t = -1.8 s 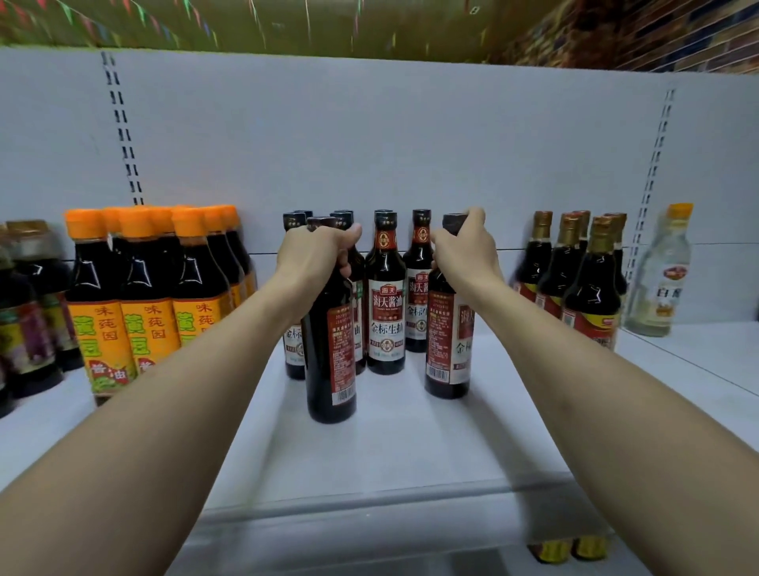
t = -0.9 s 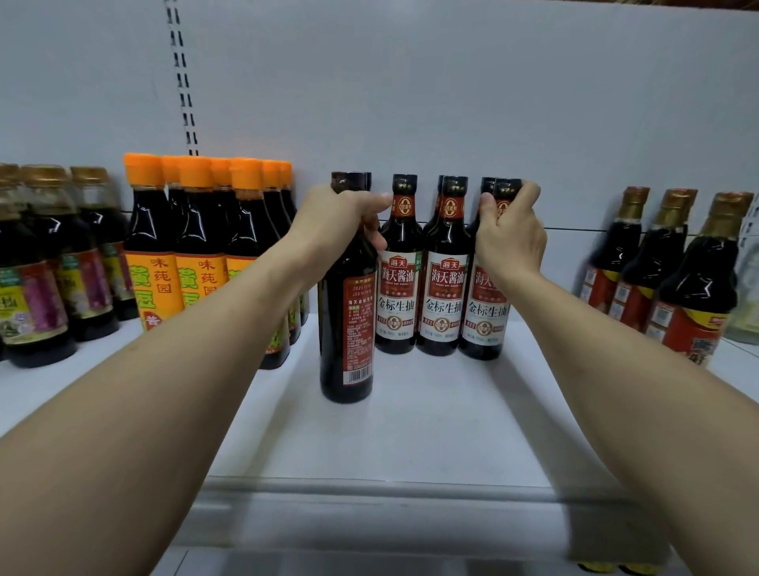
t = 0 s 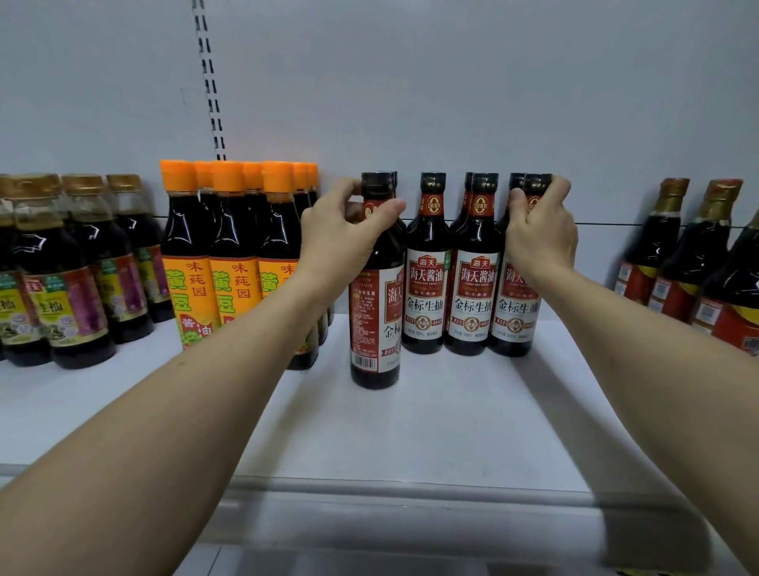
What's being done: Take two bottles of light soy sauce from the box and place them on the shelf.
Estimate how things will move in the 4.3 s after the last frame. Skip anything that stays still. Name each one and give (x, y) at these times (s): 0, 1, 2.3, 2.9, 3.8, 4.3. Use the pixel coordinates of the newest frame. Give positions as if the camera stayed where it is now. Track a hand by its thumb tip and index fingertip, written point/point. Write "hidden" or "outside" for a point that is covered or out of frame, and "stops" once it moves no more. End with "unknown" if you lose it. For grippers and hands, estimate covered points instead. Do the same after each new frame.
dark soy sauce bottle with red and white label: (518, 280) (518, 280) (536, 274) hidden hidden hidden
left hand: (400, 199)/(381, 192) (391, 200)/(389, 164) (61, 270)/(4, 157) unknown
right hand: (520, 188)/(540, 191) (524, 188)/(543, 192) (168, 256)/(203, 147) unknown

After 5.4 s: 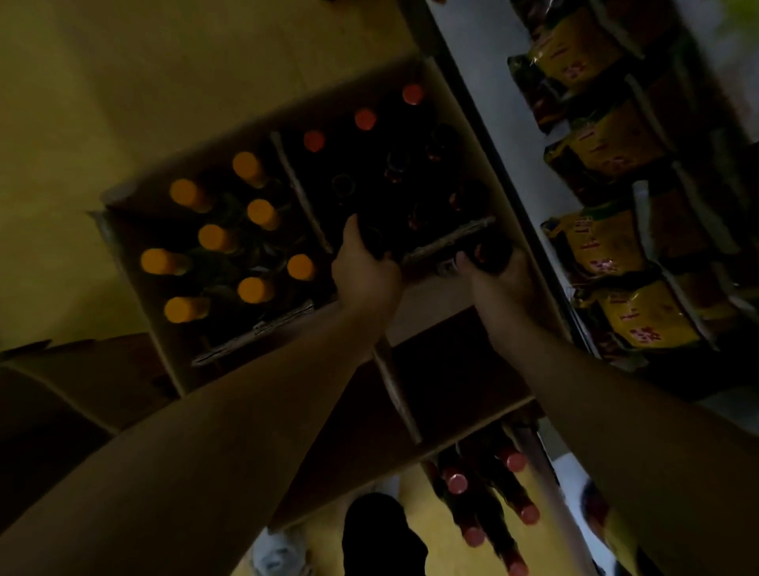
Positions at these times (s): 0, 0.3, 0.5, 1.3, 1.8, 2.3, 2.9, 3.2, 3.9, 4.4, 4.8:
dark soy sauce bottle with red and white label: (375, 238) (367, 243) (370, 234) (271, 371) hidden hidden hidden hidden hidden hidden hidden
left hand: (381, 258)/(350, 212) (391, 245)/(359, 220) (397, 222)/(375, 223) unknown
right hand: (459, 250)/(507, 240) (475, 234)/(513, 242) (479, 238)/(504, 242) unknown

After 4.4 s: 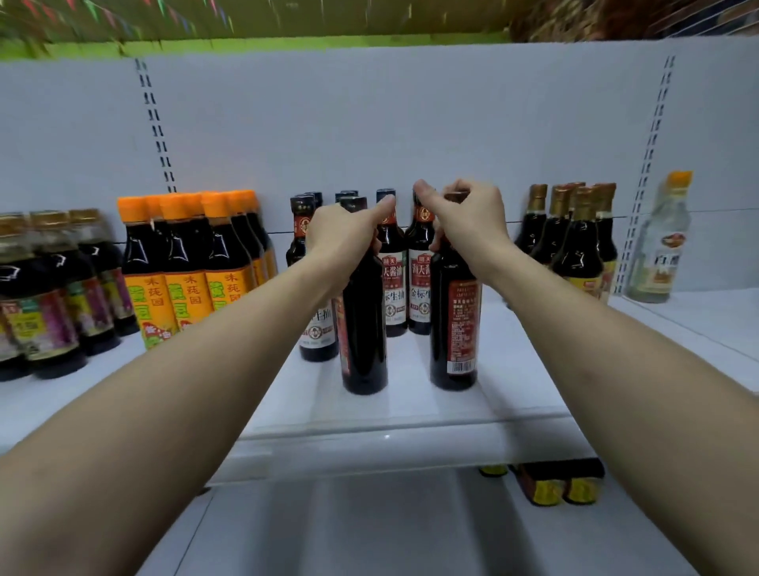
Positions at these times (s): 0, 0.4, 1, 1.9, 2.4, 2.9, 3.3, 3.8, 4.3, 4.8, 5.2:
dark soy sauce bottle with red and white label: (361, 311) (353, 311) (346, 307) (349, 299) (353, 298) (352, 299) (351, 298) (351, 296) (343, 290) (343, 290) hidden
dark soy sauce bottle with red and white label: (455, 309) (434, 304) (408, 301) (395, 294) (391, 293) (390, 292) (388, 292) (387, 291) (382, 297) (382, 297) hidden
left hand: (396, 193)/(380, 237) (370, 193)/(336, 200) (354, 207)/(352, 195) (342, 208)/(336, 205) (357, 203)/(340, 202) (353, 209)/(342, 199) (355, 209)/(344, 203) (355, 208)/(344, 204) (309, 222)/(285, 173) outside outside
right hand: (417, 177)/(437, 205) (422, 205)/(431, 196) (401, 208)/(410, 195) (378, 210)/(392, 189) (388, 204)/(393, 189) (386, 205)/(392, 189) (385, 205)/(392, 187) (380, 201)/(399, 168) (360, 228)/(375, 183) (14, 335)/(24, 252) outside

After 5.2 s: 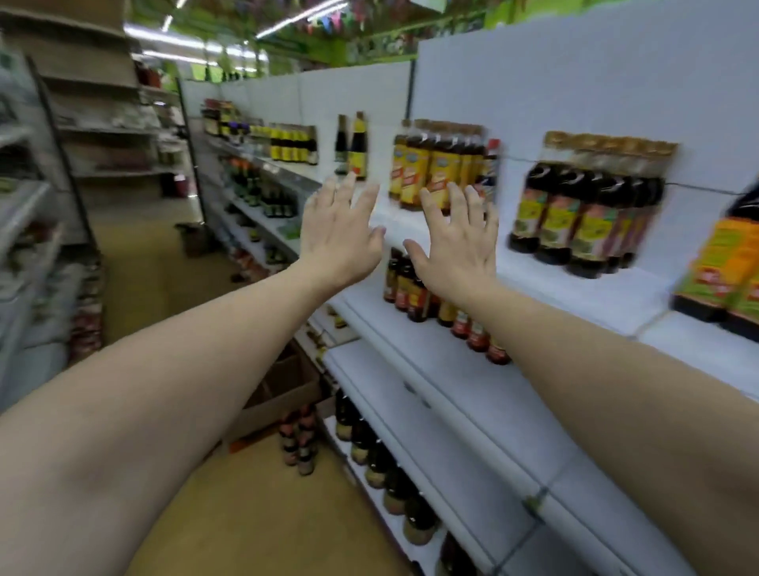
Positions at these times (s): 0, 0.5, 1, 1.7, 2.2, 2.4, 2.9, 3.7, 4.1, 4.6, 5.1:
dark soy sauce bottle with red and white label: hidden hidden hidden hidden hidden hidden (256, 334) (260, 357) (257, 349) (246, 306) (229, 221)
dark soy sauce bottle with red and white label: hidden hidden hidden hidden hidden hidden (273, 345) (282, 360) (280, 348) (267, 304) (250, 217)
left hand: (382, 225)/(369, 181) (214, 306)/(203, 274) (206, 294)/(197, 271) (182, 278)/(182, 264) (198, 295)/(199, 286) (216, 301)/(216, 294) (253, 341)/(252, 335) (265, 359)/(262, 354) (264, 351)/(259, 349) (250, 293)/(239, 297) (236, 184)/(231, 192)
right hand: (408, 237)/(428, 188) (269, 308)/(278, 275) (256, 305)/(266, 285) (221, 289)/(236, 278) (239, 300)/(255, 294) (251, 307)/(263, 302) (275, 348)/(283, 345) (274, 362)/(279, 358) (274, 347)/(280, 343) (271, 290)/(273, 286) (249, 177)/(252, 189)

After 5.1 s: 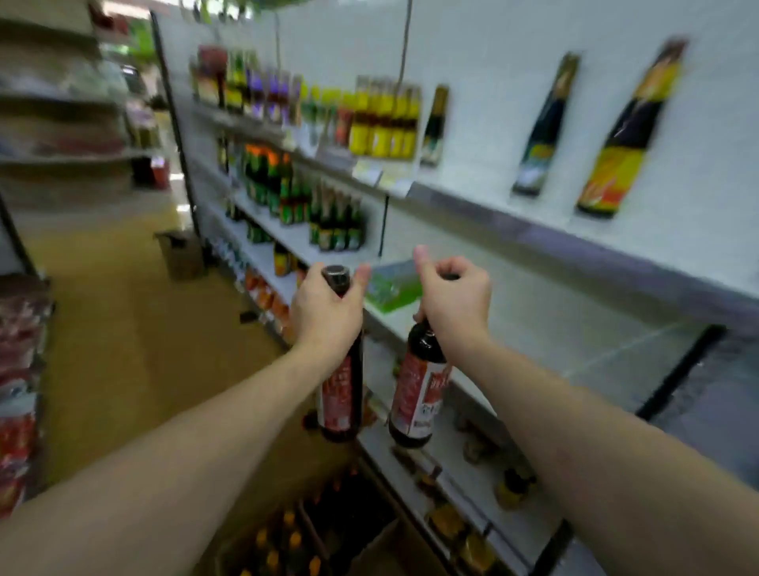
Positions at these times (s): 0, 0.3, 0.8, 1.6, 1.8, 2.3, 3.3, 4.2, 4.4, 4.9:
dark soy sauce bottle with red and white label: (339, 368) (554, 220) hidden hidden hidden hidden hidden hidden hidden hidden
dark soy sauce bottle with red and white label: (422, 374) outside hidden hidden hidden hidden hidden hidden hidden hidden
left hand: (363, 260)/(347, 285) outside unknown
right hand: (415, 243)/(424, 282) outside unknown

